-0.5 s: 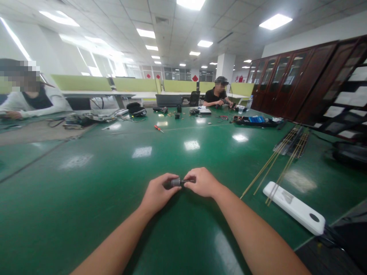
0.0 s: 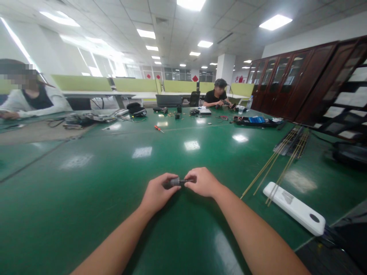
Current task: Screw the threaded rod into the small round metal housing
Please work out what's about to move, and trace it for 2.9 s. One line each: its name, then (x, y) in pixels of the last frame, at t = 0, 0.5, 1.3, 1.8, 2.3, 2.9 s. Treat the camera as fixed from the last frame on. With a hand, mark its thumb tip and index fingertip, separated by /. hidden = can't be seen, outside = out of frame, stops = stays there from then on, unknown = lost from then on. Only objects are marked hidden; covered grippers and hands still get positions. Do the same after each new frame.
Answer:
right hand: (186, 184)/(184, 182) (187, 183)/(185, 182) (188, 182)/(187, 181) (189, 181)/(188, 179) stops

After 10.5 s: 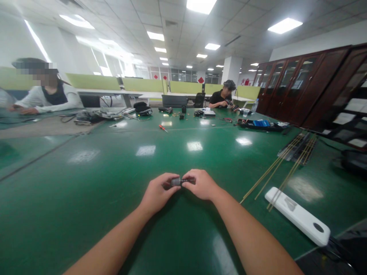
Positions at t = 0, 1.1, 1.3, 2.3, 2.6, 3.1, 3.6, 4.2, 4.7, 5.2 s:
right hand: (184, 185)/(181, 182) (184, 184)/(182, 181) (185, 184)/(182, 182) (185, 184)/(183, 182) (186, 183)/(184, 182) (186, 183)/(184, 182) (187, 183)/(185, 181) (188, 182)/(187, 181) (190, 182)/(188, 180) (191, 181)/(190, 180)

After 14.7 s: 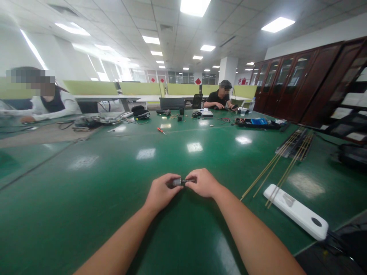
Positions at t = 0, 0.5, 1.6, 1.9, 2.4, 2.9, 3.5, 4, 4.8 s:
left hand: (181, 186)/(180, 179) (181, 186)/(180, 179) (180, 185)/(179, 178) (180, 185)/(179, 178) (179, 184)/(178, 177) (178, 184)/(178, 177) (175, 185)/(176, 178) (174, 185)/(176, 178) (171, 185)/(173, 177)

